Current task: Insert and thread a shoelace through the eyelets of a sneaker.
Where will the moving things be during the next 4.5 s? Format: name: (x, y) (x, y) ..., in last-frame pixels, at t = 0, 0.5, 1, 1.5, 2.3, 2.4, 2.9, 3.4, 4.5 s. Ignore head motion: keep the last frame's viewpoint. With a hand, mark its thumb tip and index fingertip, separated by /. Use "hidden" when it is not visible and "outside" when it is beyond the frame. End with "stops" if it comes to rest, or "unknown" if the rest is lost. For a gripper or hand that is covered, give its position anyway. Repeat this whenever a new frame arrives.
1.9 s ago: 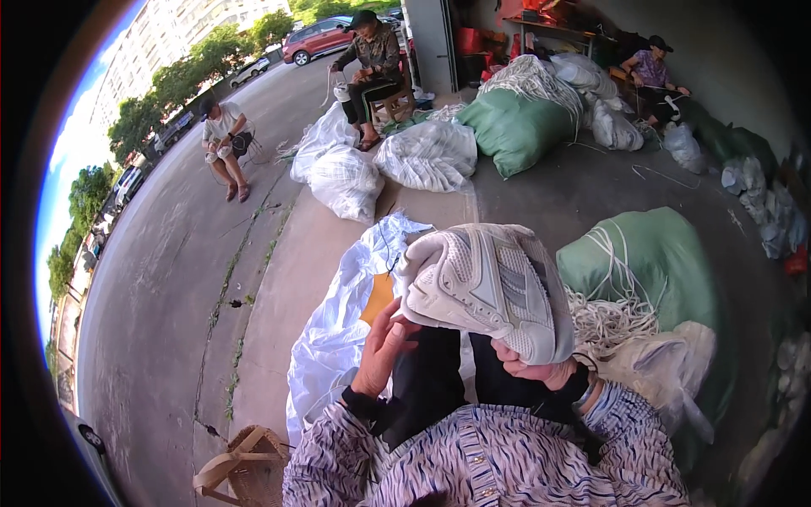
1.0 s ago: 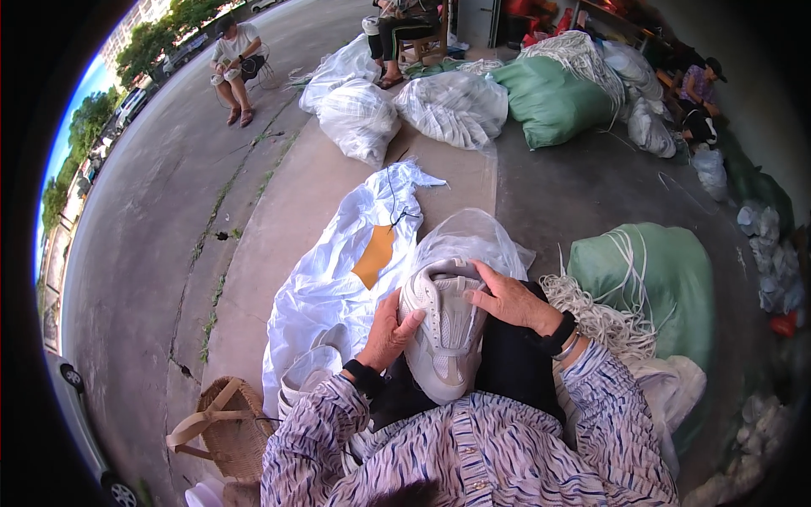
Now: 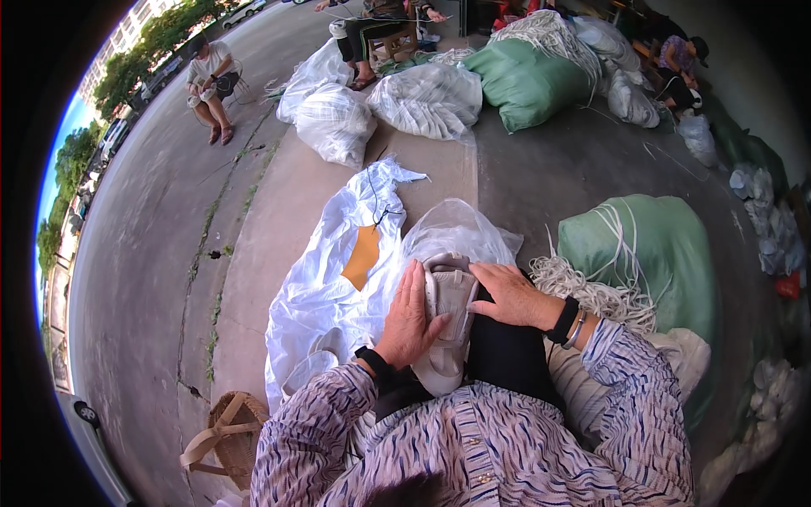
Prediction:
white mesh sneaker upper: (444, 323) (440, 327) (443, 316) (444, 313) (435, 314) (437, 313) (448, 311) (474, 305) (474, 305)
flat white shoelace: hidden hidden hidden hidden hidden (597, 308) (724, 245) (500, 316) (738, 332)
left hand: (445, 317)/(417, 263) (442, 312)/(421, 256) (460, 342)/(426, 282) (457, 375)/(445, 316) (433, 374)/(444, 342) (432, 372)/(444, 341) (432, 367)/(443, 328) (488, 337)/(491, 348) (231, 230)/(246, 222)
right hand: (474, 309)/(472, 266) (477, 315)/(449, 294) (472, 313)/(445, 293) (472, 299)/(465, 279) (575, 319)/(576, 330) (599, 301)/(597, 311) (782, 229)/(778, 203) (534, 307)/(514, 301) unknown

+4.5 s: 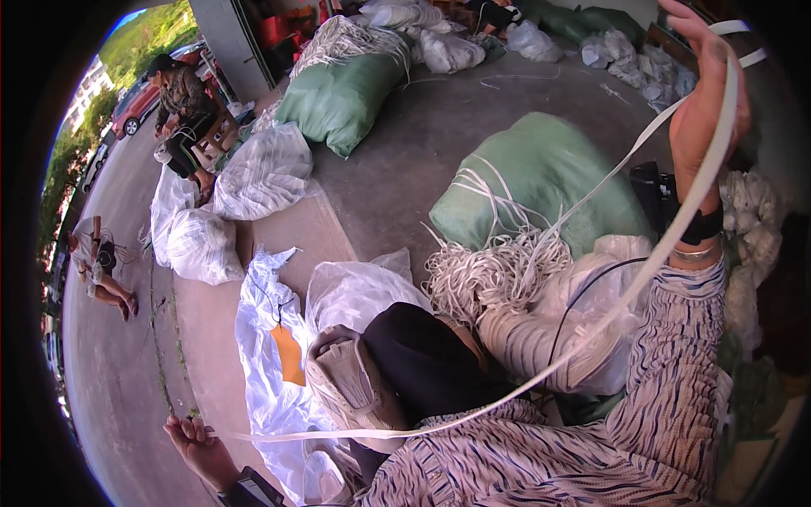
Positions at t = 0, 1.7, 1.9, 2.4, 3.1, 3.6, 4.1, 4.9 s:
white mesh sneaker upper: (355, 387) (364, 385) (369, 389) (365, 391) (367, 387) (370, 382) (374, 382) (380, 382)
flat white shoelace: (634, 298) (524, 189) (390, 337) (360, 367) (385, 394) (384, 394) (381, 396) (379, 400)
left hand: (168, 425)/(172, 413) (376, 404)/(315, 368) (378, 407)/(316, 369) (379, 414)/(314, 382) (367, 409)/(315, 378) (362, 406)/(312, 373) unknown
right hand: (708, 51)/(669, 26) (526, 189)/(524, 186) (395, 334)/(394, 341) (363, 361)/(365, 359) (388, 389)/(388, 385) (386, 392)/(388, 389) (384, 394)/(386, 393) (380, 401)/(380, 398)

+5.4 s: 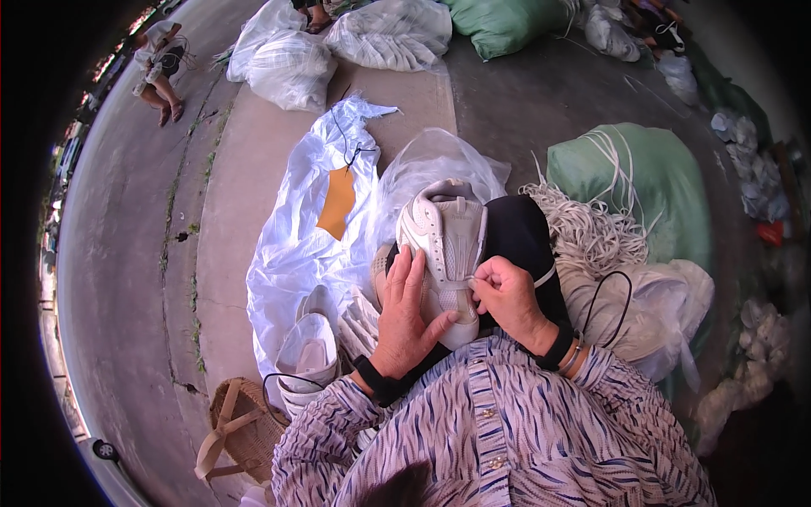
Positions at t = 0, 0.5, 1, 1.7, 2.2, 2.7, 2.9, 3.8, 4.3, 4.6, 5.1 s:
flat white shoelace: (471, 280) (470, 280) (466, 281) (499, 267) (487, 274) (449, 292) (443, 290) (445, 280) (479, 284) (473, 284) (473, 292)
left hand: (455, 317)/(420, 253) (447, 326)/(421, 267) (448, 290)/(444, 286) (463, 290)/(440, 296) (398, 288)/(410, 306) unknown
right hand: (474, 282)/(477, 281) (472, 282)/(472, 280) (462, 282)/(467, 279) (505, 273)/(487, 271) (597, 220)/(589, 225) (717, 244)/(713, 237) (722, 261)/(719, 254) (584, 208)/(582, 210) (486, 288)/(484, 288) (482, 283)/(482, 287) (474, 287)/(473, 290)

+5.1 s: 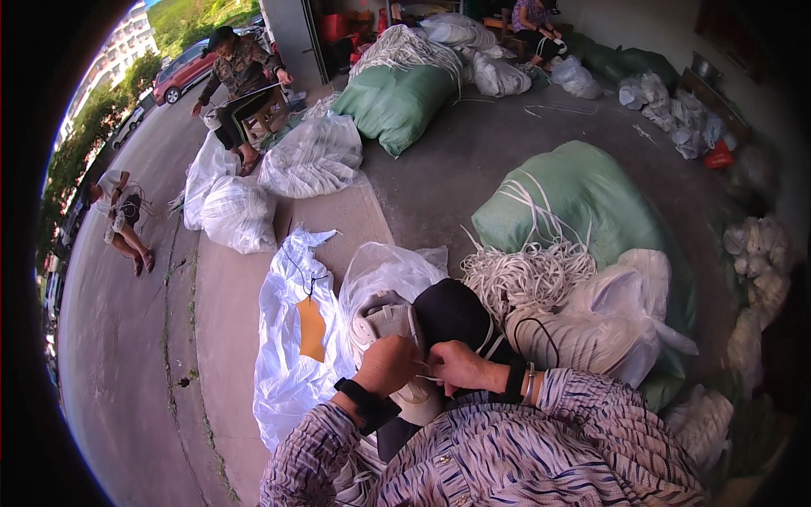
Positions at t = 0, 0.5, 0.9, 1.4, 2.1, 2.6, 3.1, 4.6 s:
white mesh sneaker upper: (397, 349) (394, 348) (395, 349) (391, 347) (400, 359) (392, 351) (390, 366) (396, 361)
flat white shoelace: (428, 371) (426, 370) (427, 373) (433, 375) (430, 376) (445, 384) (439, 380) (439, 374)
left hand: (421, 367)/(414, 362) (412, 361)/(413, 359) (416, 364)/(413, 359) (420, 367)/(413, 360) (397, 327)/(404, 337) (409, 335)/(409, 321) (411, 357)/(408, 363) (407, 338)/(408, 341)
right hand: (428, 367)/(429, 370) (434, 368)/(434, 372) (430, 370)/(433, 373) (426, 364)/(427, 364) (424, 353)/(427, 341) (429, 372)/(423, 367) (423, 371)/(420, 362) (430, 353)/(436, 353)

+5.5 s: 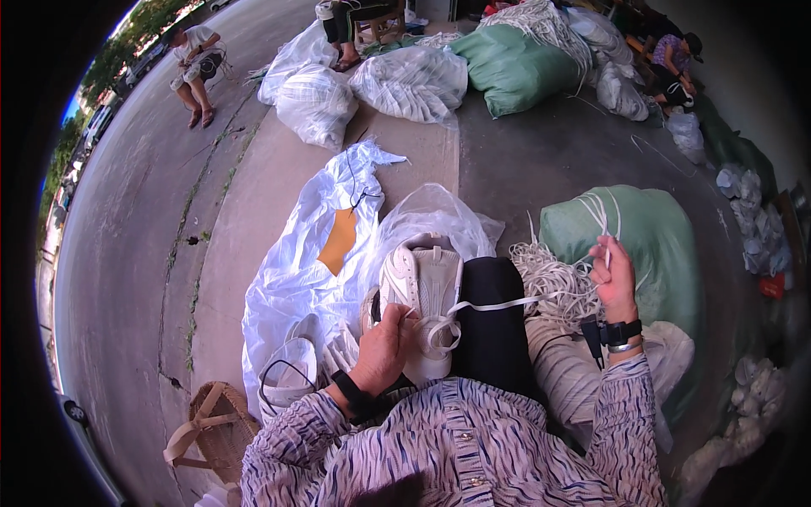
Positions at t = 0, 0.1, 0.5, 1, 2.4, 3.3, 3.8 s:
flat white shoelace: (459, 312) (451, 316) (455, 329) (448, 330) (433, 320) (455, 348) (464, 307)
left hand: (408, 321)/(408, 316) (409, 328)/(409, 326) (409, 327)/(406, 333) (414, 327)/(404, 335) (423, 325)/(417, 301) (405, 326)/(395, 324) (425, 285)/(421, 258)
right hand: (613, 242)/(603, 245) (536, 253)/(525, 261) (506, 316)/(505, 325) (430, 268)/(419, 281) (418, 317)/(424, 317) (416, 324)/(413, 326) (481, 198)/(486, 197)

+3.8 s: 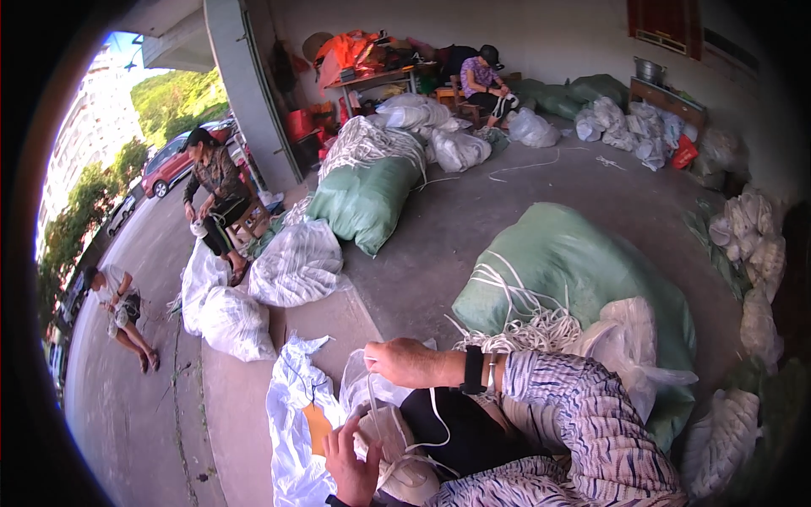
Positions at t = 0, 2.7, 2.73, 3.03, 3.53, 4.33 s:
flat white shoelace: (412, 441) (397, 452) (397, 453) (399, 451) (398, 453) (396, 445)
left hand: (378, 442)/(362, 427) (375, 468)/(371, 462) (379, 474)/(373, 468) (391, 479)/(382, 477) (377, 470)/(373, 467) (378, 468)/(384, 464)
right hand: (370, 364)/(375, 360) (418, 432)/(426, 440) (420, 436)/(428, 443) (412, 449)/(424, 451) (416, 453)/(422, 452) (367, 371)/(377, 382)

